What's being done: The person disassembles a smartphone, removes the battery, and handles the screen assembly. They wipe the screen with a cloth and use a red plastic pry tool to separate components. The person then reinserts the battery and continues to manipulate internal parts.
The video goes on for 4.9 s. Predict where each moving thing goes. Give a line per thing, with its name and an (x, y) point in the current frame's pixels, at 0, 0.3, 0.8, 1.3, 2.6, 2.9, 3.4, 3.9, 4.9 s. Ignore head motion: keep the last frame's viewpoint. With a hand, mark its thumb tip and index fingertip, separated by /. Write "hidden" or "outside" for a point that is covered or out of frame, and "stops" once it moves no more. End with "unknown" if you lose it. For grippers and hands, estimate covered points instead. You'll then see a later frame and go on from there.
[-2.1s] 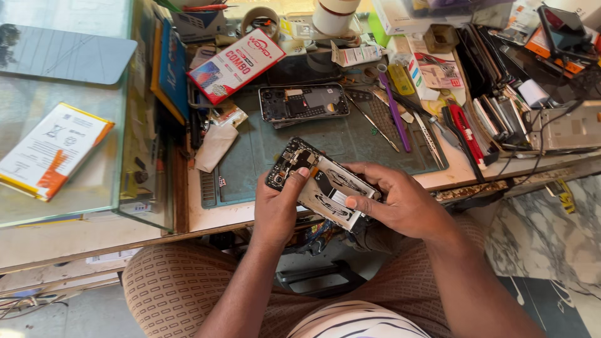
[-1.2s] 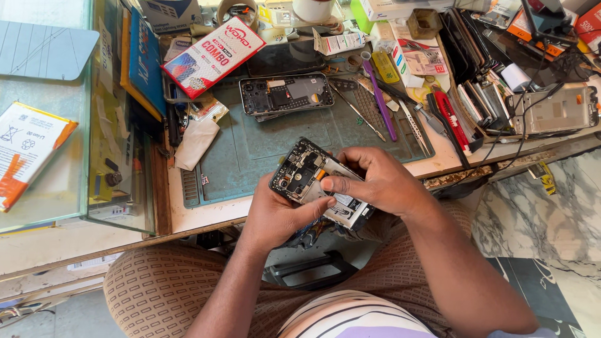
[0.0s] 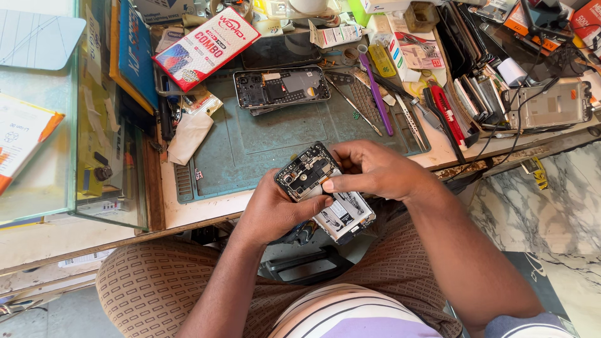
opened smartphone with exposed circuit board: (325, 192) (326, 194) (321, 190) (318, 184) (307, 177) (309, 181) (326, 191) (318, 197) (271, 167)
left hand: (331, 203)/(331, 191) (331, 206)/(330, 194) (326, 197)/(327, 182) (322, 190)/(323, 174) (310, 171)/(309, 151) (313, 179)/(315, 156) (307, 195)/(303, 156) (318, 197)/(311, 167) (271, 149)/(259, 135)
right hand: (331, 188)/(318, 177) (332, 188)/(324, 180) (325, 182)/(319, 176) (324, 179)/(330, 175) (321, 185)/(314, 163) (324, 191)/(322, 182) (339, 201)/(336, 191) (325, 205)/(326, 194) (88, 166)/(32, 134)

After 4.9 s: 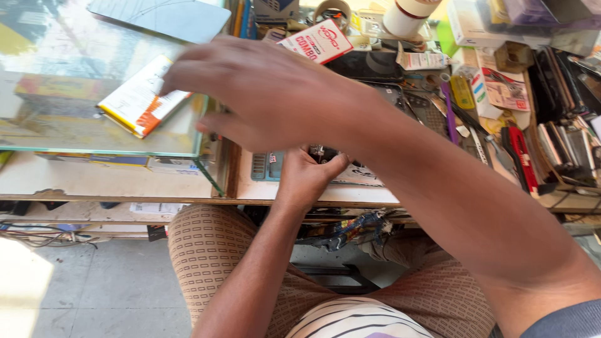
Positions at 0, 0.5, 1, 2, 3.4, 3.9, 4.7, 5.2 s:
opened smartphone with exposed circuit board: (346, 169) (346, 160) (359, 157) (358, 154) (360, 156) (357, 154) (363, 153) (363, 151)
white phone battery with orange tab: (146, 98) (138, 87) (411, 142) (377, 159) (381, 161) (382, 159) stops
right hand: (208, 126)/(177, 87) (144, 105)/(112, 53) (405, 146)/(405, 132) (375, 172)/(377, 137) (372, 192)/(373, 162) (391, 184)/(413, 152) (383, 178)/(396, 159) (375, 174)/(390, 152)

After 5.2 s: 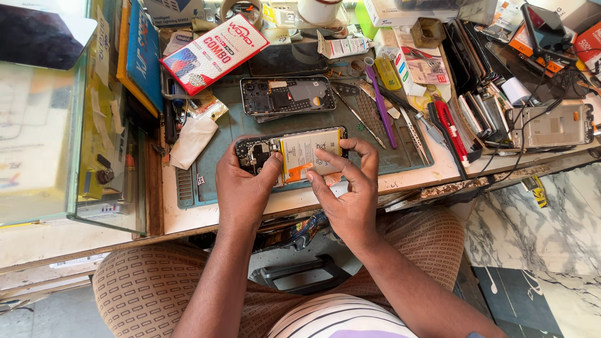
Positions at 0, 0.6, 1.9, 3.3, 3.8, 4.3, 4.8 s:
opened smartphone with exposed circuit board: (291, 156) (293, 157) (320, 159) (342, 178) (340, 176) (309, 157) (304, 177)
white phone battery with orange tab: (312, 156) (309, 157) (335, 171) (350, 194) (347, 191) (321, 169) (320, 185)
left hand: (278, 154)/(272, 148) (278, 155)/(271, 150) (318, 175)/(319, 165) (335, 195)/(335, 188) (330, 189)/(332, 181) (303, 169)/(302, 156) (301, 192)/(296, 182)
right hand: (308, 177)/(316, 153) (306, 180)/(313, 155) (362, 181)/(358, 164) (362, 172)/(359, 158) (362, 169)/(353, 160) (361, 145)/(335, 163) (344, 145)/(326, 167)

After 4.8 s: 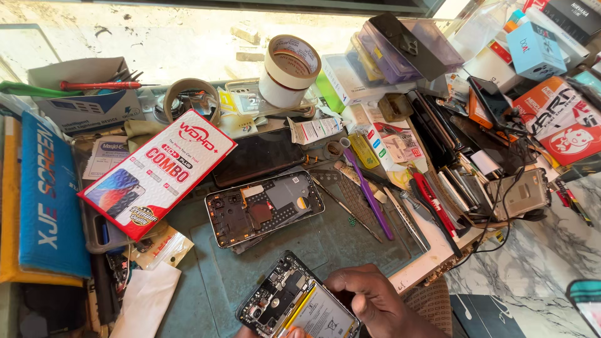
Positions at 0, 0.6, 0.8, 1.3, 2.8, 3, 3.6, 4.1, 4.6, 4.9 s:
opened smartphone with exposed circuit board: (299, 306) (330, 312) outside outside outside outside outside outside outside outside
white phone battery with orange tab: (321, 316) (351, 329) outside outside outside outside outside outside outside outside
left hand: (292, 307)/(283, 291) (327, 327)/(322, 313) outside/(330, 330) outside outside/(322, 300) outside/(315, 299) outside/(329, 305) outside/(334, 312) outside/(334, 315) outside/(330, 317)
right hand: (359, 298)/(329, 301) outside/(355, 272) outside/(377, 306) outside/(371, 333) outside/(385, 317) outside/(390, 320) outside/(380, 328) outside/(376, 330) outside/(373, 337) outside/(372, 337)

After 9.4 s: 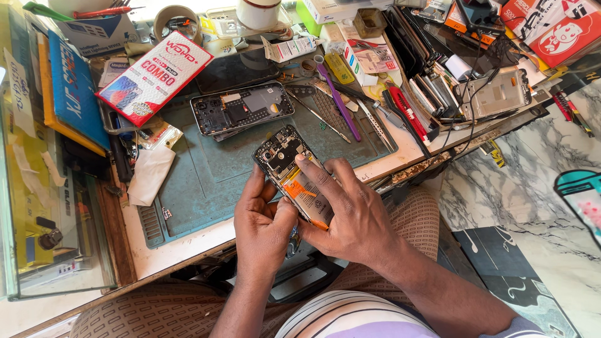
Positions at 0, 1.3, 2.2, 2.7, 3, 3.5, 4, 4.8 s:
opened smartphone with exposed circuit board: (295, 177) (295, 178) (295, 177) (295, 177) (295, 177) (298, 179) (328, 164) (335, 170)
left hand: (288, 203)/(274, 158) (288, 201)/(275, 158) (289, 200)/(274, 157) (287, 201)/(274, 157) (288, 202)/(273, 157) (289, 203)/(275, 159) (287, 186)/(262, 143) (289, 188)/(276, 155)
right hand: (302, 226)/(303, 156) (302, 226)/(304, 157) (304, 226)/(304, 157) (304, 226)/(304, 156) (304, 226)/(303, 157) (302, 227)/(304, 156) (355, 176)/(316, 163) (381, 170)/(314, 171)

